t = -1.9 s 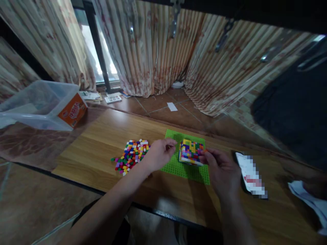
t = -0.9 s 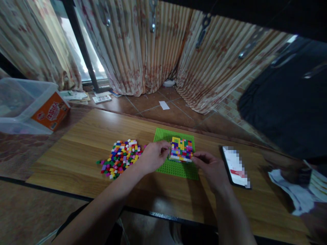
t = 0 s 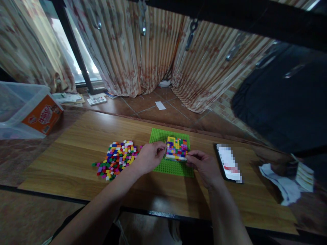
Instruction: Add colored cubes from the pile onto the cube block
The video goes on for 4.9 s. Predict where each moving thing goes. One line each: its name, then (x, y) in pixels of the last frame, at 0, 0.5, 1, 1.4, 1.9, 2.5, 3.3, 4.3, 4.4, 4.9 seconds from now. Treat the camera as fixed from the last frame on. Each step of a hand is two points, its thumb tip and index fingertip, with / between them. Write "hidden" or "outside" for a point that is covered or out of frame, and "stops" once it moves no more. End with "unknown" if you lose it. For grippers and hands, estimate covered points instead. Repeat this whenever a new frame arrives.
small red cube: hidden hidden hidden hidden hidden (135, 174) (180, 152) (183, 155) stops
left hand: (164, 151)/(170, 151) (163, 153)/(169, 153) (157, 147)/(163, 146) (143, 137)/(149, 136) (143, 139)/(149, 137) (145, 140)/(150, 140) (150, 143)/(155, 144) stops
right hand: (185, 156)/(188, 156) (186, 154)/(187, 156) (187, 151)/(190, 152) (144, 178)/(139, 178) (135, 177)/(130, 176) (137, 174)/(134, 175) (183, 154)/(179, 152) (184, 156)/(184, 155) stops

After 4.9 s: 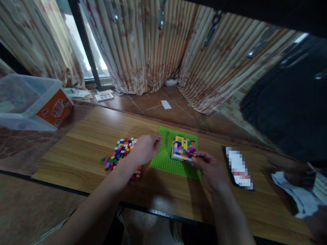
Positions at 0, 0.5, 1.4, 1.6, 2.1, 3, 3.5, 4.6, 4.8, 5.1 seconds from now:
purple cube: hidden hidden hidden hidden hidden (173, 145) (194, 149) (193, 151) stops
right hand: (191, 158)/(194, 155) (193, 155)/(195, 154) (196, 151)/(196, 153) (197, 150)/(196, 153) (197, 150)/(195, 153) (195, 150)/(194, 152) (195, 150)/(193, 152) (192, 153)/(192, 151) stops

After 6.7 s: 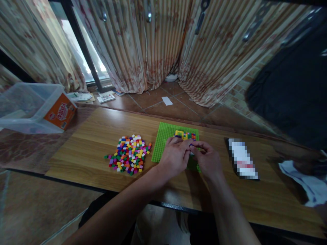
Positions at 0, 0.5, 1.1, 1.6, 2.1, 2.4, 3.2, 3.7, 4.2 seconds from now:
small pink cube: hidden hidden hidden hidden (156, 134) (161, 134) (181, 143) (193, 143) (187, 146)
left hand: (190, 151)/(194, 142) (166, 134)/(170, 128) (153, 143)/(153, 145) (150, 142)/(151, 145) (156, 136)/(161, 138) (162, 136)/(165, 137) (183, 144)/(180, 147) (177, 137)/(176, 143) (176, 141)/(176, 145)
right hand: (190, 145)/(191, 145) (191, 146)/(191, 145) (192, 146)/(192, 145) (192, 146)/(191, 145) (192, 146)/(191, 145) (192, 145)/(191, 145) (180, 149)/(178, 147) (195, 145)/(193, 144) (190, 148)/(188, 148)

